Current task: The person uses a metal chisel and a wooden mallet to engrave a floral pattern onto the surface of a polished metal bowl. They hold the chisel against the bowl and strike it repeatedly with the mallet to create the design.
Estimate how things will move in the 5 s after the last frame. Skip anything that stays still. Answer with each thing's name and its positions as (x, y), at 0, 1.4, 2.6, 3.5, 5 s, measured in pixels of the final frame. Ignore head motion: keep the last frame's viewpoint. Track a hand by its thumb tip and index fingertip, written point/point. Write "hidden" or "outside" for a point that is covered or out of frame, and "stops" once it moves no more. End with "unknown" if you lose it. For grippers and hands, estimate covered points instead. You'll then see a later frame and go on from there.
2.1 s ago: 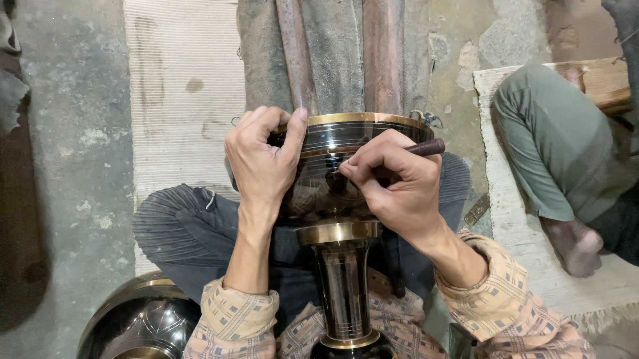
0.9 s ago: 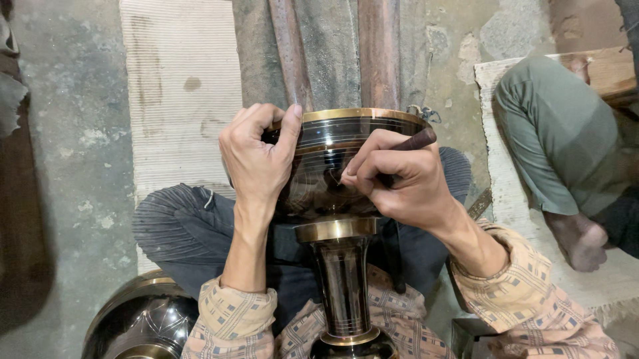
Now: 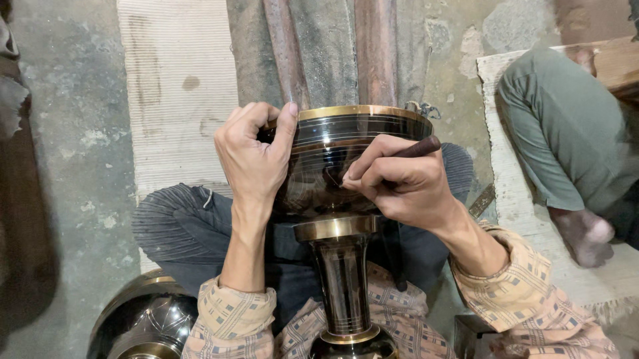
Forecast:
thin dark metal chisel: (399, 157) (430, 172) (430, 179) (426, 187) (406, 213)
right hand: (351, 180)/(367, 191) (391, 164)/(404, 178) (388, 169)/(401, 184) (385, 175)/(395, 191) (360, 198)/(372, 216)

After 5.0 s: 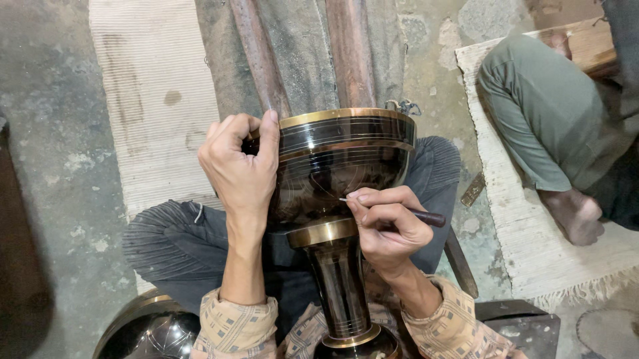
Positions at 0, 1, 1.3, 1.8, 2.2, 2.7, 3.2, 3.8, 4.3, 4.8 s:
thin dark metal chisel: (396, 210) (383, 146) (382, 146) (381, 146) (380, 145) (381, 144) (385, 147) (388, 150) (391, 154) (393, 156)
left hand: (271, 114)/(261, 135) (283, 129)/(273, 124) (292, 131)/(282, 126) stops
right hand: (350, 198)/(363, 216) (330, 163)/(346, 172) (329, 162)/(344, 171) (329, 166)/(342, 175) (330, 165)/(343, 174) (334, 170)/(348, 179) (338, 173)/(351, 183) (342, 175)/(355, 184) (347, 178)/(359, 190) (356, 183)/(363, 193)

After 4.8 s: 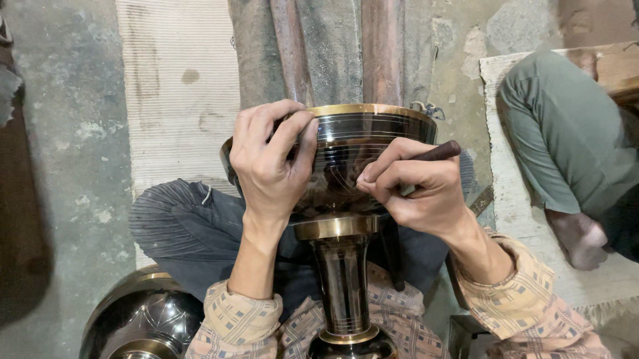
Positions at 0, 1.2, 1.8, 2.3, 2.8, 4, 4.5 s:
thin dark metal chisel: (413, 161) (433, 170) (431, 179) (428, 187) (423, 193) (417, 203) (414, 209)
right hand: (372, 184)/(379, 194) (389, 163)/(403, 180) (387, 171)/(400, 189) (385, 176)/(397, 195) (381, 180)/(393, 199) (375, 185)/(386, 206) (372, 188)/(382, 211)

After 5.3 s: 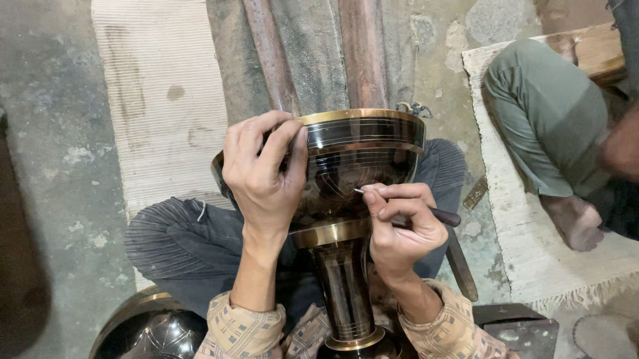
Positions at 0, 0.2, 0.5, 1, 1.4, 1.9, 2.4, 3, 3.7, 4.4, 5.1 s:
black and brass pedestal bowl: (326, 192) (326, 192) (325, 193) (328, 192) (335, 198) (341, 203) (328, 191) (342, 192) (340, 189) (338, 190) (327, 194)
thin dark metal chisel: (410, 206) (410, 209) (408, 210) (409, 206) (418, 234) (375, 307) (377, 291) (405, 302) (413, 310) (416, 310) (401, 308)
left hand: (303, 128)/(296, 122) (302, 126)/(297, 122) (303, 127)/(298, 122) (302, 128)/(296, 122) (297, 132)/(291, 125) (303, 218)/(288, 188) (343, 285)/(353, 282) (363, 306)/(365, 310) (361, 303)/(365, 305) (369, 307)/(374, 308) (356, 307)/(359, 306)
right hand: (368, 190)/(380, 212) (368, 191)/(378, 214) (364, 194)/(376, 216) (368, 197)/(381, 216) (401, 232)/(404, 233) (362, 283)/(348, 289) (356, 285)/(354, 300) (380, 324)/(373, 298) (388, 343)/(377, 306) (390, 340)/(380, 310) (384, 336)/(374, 319)

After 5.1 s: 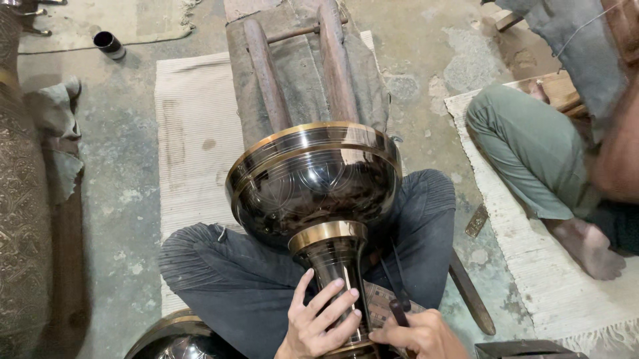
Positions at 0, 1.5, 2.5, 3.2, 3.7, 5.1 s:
thin dark metal chisel: (402, 321) (183, 279) (130, 253) (290, 215) (281, 211) (333, 139)
flat wooden mallet stick: (468, 291) (457, 263) (473, 287) (461, 282) (475, 296) (426, 183)
left hand: (354, 316)/(355, 312) (203, 277)/(192, 281) (159, 243)/(158, 245) (304, 225)/(299, 210) (299, 219)/(292, 205) (334, 165)/(341, 132)
right hand: (385, 350)/(377, 335) (447, 258)/(454, 243) (459, 274)/(472, 261) (431, 265)/(443, 247) (464, 304)/(486, 295) (461, 211)/(470, 188)

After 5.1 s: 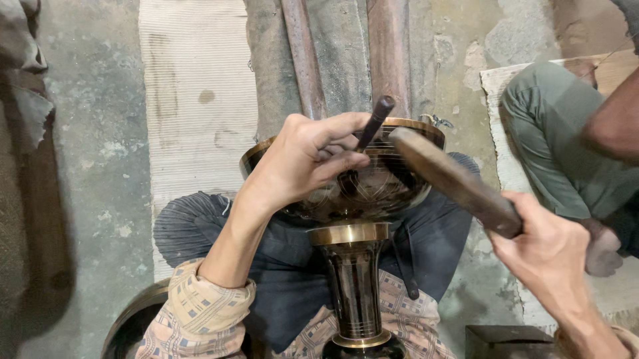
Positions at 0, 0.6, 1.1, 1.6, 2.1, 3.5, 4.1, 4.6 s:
thin dark metal chisel: (371, 128) (378, 125) (361, 119) (357, 121) (335, 138) (350, 126) (400, 137) (417, 161)
flat wooden mallet stick: (455, 182) (530, 90) (525, 43) (482, 52) (408, 37) (456, 32) (562, 102) (510, 200)
left hand: (366, 159)/(385, 120) (373, 153)/(386, 116) (365, 147)/(370, 107) (363, 149)/(359, 113) (353, 152)/(335, 122) (361, 149)/(341, 106) (390, 168)/(414, 126) (387, 182)/(424, 152)
right hand: (485, 216)/(502, 194) (566, 159)/(568, 118) (542, 116)/(557, 70) (551, 104)/(554, 53) (529, 73)/(512, 22) (571, 87)/(552, 39) (546, 189)/(568, 157) (510, 223)/(550, 215)

